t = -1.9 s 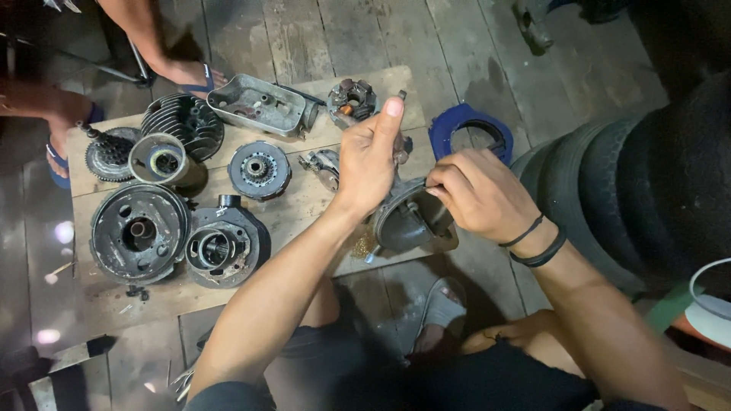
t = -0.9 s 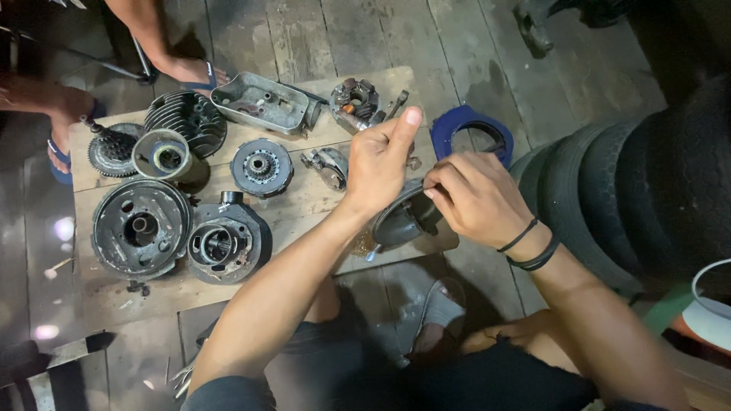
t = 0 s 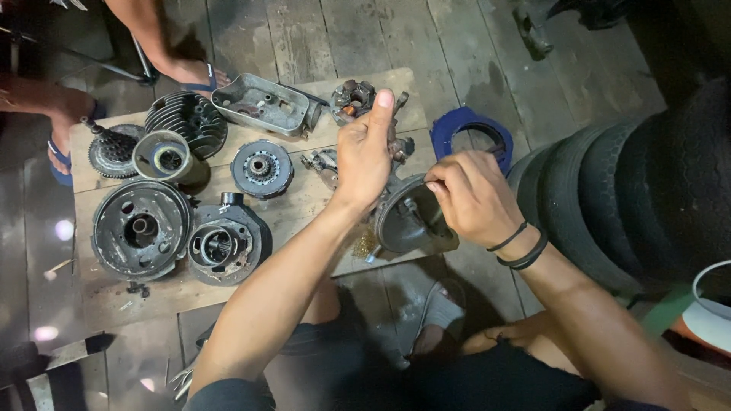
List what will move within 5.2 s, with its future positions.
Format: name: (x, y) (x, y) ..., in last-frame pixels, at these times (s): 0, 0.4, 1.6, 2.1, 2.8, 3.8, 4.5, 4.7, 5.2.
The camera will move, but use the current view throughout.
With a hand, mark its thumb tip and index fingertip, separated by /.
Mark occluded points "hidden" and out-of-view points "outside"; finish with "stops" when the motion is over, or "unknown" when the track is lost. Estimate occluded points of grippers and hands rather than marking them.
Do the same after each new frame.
round gray metal housing with shaft: (408, 215) (407, 213) (415, 212) (437, 222) (444, 219) (428, 220) (422, 229) (420, 229) (415, 233)
left hand: (385, 96)/(387, 151) (391, 99)/(393, 152) (386, 94)/(393, 147) (424, 102)/(423, 156) (419, 99)/(418, 153) (426, 110)/(423, 162) (452, 124)/(432, 175) stops
right hand: (429, 186)/(430, 177) (430, 180)/(429, 176) (448, 185)/(448, 165) (462, 198)/(466, 196) (496, 178)/(490, 168) (436, 194)/(446, 195) (445, 204)/(449, 202) (446, 202)/(448, 200) (429, 203)/(443, 206)

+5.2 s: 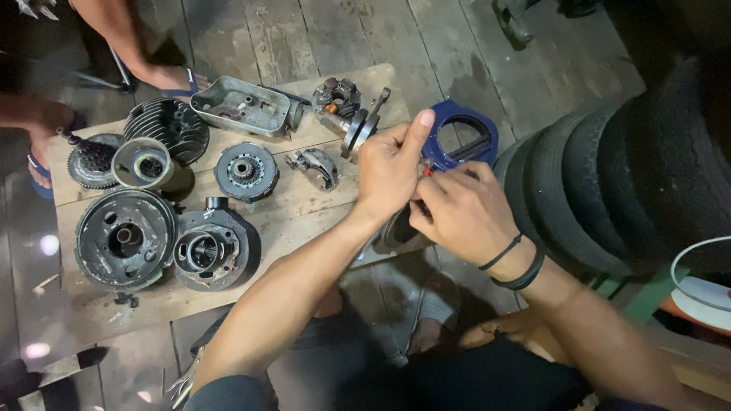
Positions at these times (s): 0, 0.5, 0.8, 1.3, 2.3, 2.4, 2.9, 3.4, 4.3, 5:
round gray metal housing with shaft: (399, 227) (423, 207) (418, 206) (407, 210) (419, 208) (421, 205) (415, 201) (409, 197) stops
left hand: (427, 115)/(416, 166) (367, 92)/(381, 143) (353, 92)/(370, 144) (373, 101)/(384, 152) (369, 101)/(381, 151) (353, 98)/(372, 149) (327, 95)/(358, 150) (332, 101)/(361, 154) (364, 120)/(381, 166) (347, 112)/(372, 164)
right hand: (412, 197)/(425, 199) (461, 164)/(461, 156) (442, 177)/(443, 163) (420, 177)/(433, 182) (459, 163)/(468, 160) (478, 152)/(487, 152) (446, 171)/(446, 162) (439, 165)/(447, 170) (446, 179)/(456, 177) (439, 166)/(446, 173)

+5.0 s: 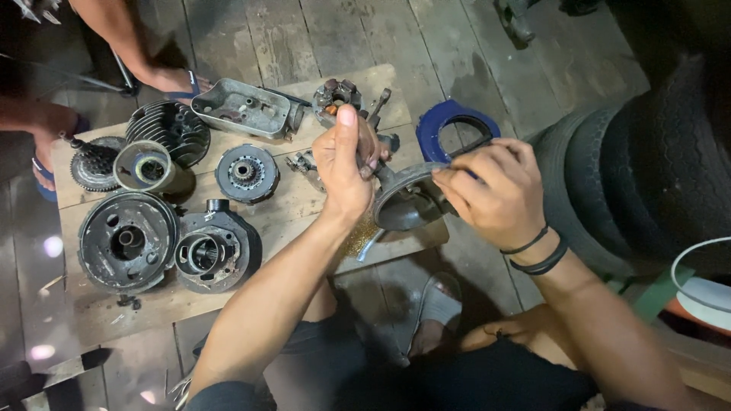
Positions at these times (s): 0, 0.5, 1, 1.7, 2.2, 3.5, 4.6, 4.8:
round gray metal housing with shaft: (409, 198) (406, 195) (405, 195) (410, 195) (410, 193) (412, 183) stops
left hand: (344, 112)/(371, 164) (343, 114)/(371, 164) (360, 120)/(377, 170) (357, 118)/(373, 171) (354, 117)/(374, 167) (272, 106)/(322, 151) (321, 127)/(352, 171) (323, 128)/(353, 173)
right hand: (438, 167)/(444, 173) (433, 171)/(442, 168) (428, 174)/(447, 178) (438, 180)/(441, 170) (427, 166)/(448, 174) (457, 155)/(457, 154) (459, 169)/(462, 167) (460, 168)/(463, 167)

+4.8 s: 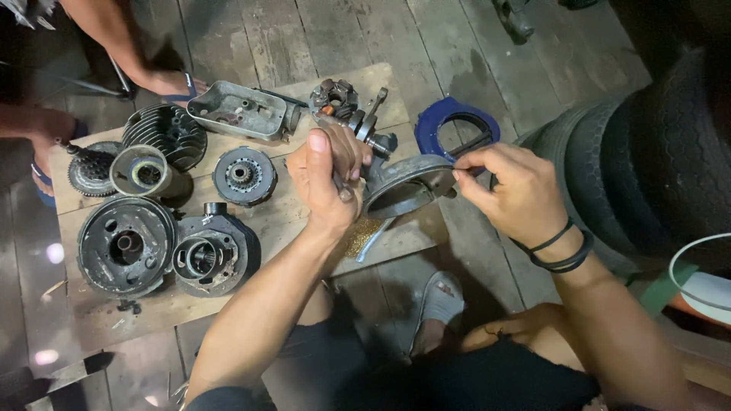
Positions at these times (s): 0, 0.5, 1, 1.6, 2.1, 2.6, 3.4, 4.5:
round gray metal housing with shaft: (407, 186) (406, 185) (409, 188) (410, 192) (405, 191) (409, 193) (410, 189) (390, 172)
left hand: (317, 133)/(349, 178) (341, 149)/(363, 186) (345, 152)/(367, 190) (292, 113)/(334, 167) (297, 118)/(336, 169) (307, 126)/(347, 174) (261, 110)/(313, 156) (208, 109)/(269, 147)
right hand: (458, 170)/(462, 169) (455, 172)/(463, 171) (461, 176)/(466, 174) (476, 158)/(475, 148) (452, 168)/(458, 168) (459, 170)/(464, 169) (472, 156)/(466, 151) (458, 180)/(458, 162)

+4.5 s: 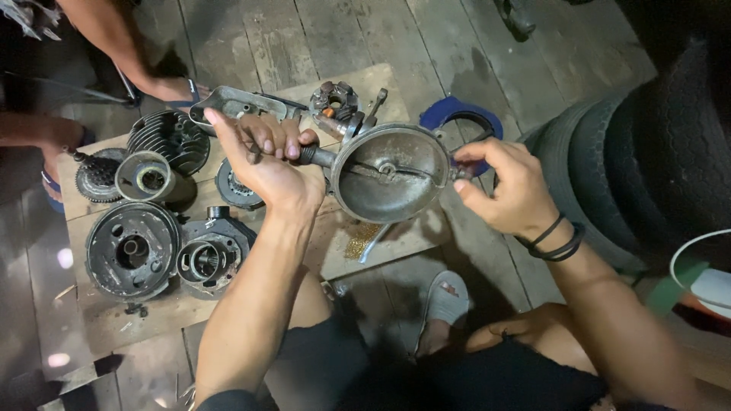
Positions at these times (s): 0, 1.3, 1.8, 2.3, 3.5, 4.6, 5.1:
round gray metal housing with shaft: (388, 172) (389, 167) (390, 167) (387, 163) (387, 163) (391, 154) (389, 165)
right hand: (458, 180)/(457, 162) (450, 176)/(462, 163) (449, 174)/(454, 163) (448, 166)/(452, 155) (445, 166)/(452, 155) (459, 158)/(460, 157) (462, 181)/(485, 181)

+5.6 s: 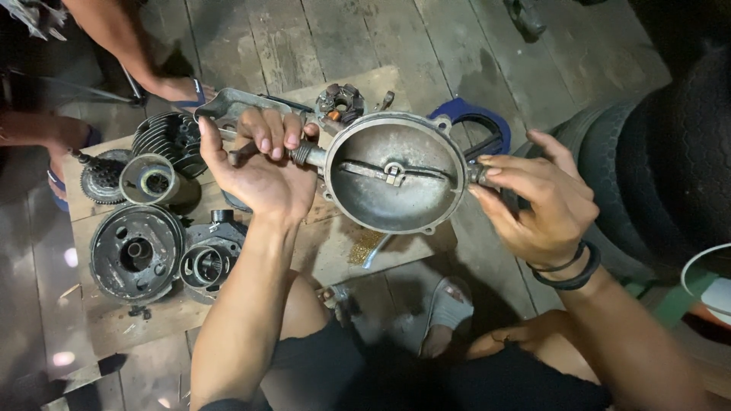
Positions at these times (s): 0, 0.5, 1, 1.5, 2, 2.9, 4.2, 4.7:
round gray metal housing with shaft: (395, 174) (401, 174) (383, 193) (377, 201) (374, 201) (388, 190) (393, 191) (394, 192)
left hand: (205, 122)/(263, 153) (183, 143)/(266, 135) (211, 107)/(270, 127) (218, 105)/(275, 128) (217, 104)/(274, 128) (233, 113)/(272, 136) (271, 166)/(295, 181) (279, 177)/(300, 187)
right hand: (470, 181)/(494, 178) (481, 172)/(503, 158) (470, 209)/(491, 180) (458, 227)/(479, 200) (449, 226)/(472, 205) (444, 194)/(450, 177) (447, 188)/(449, 173) (446, 187)/(448, 176)

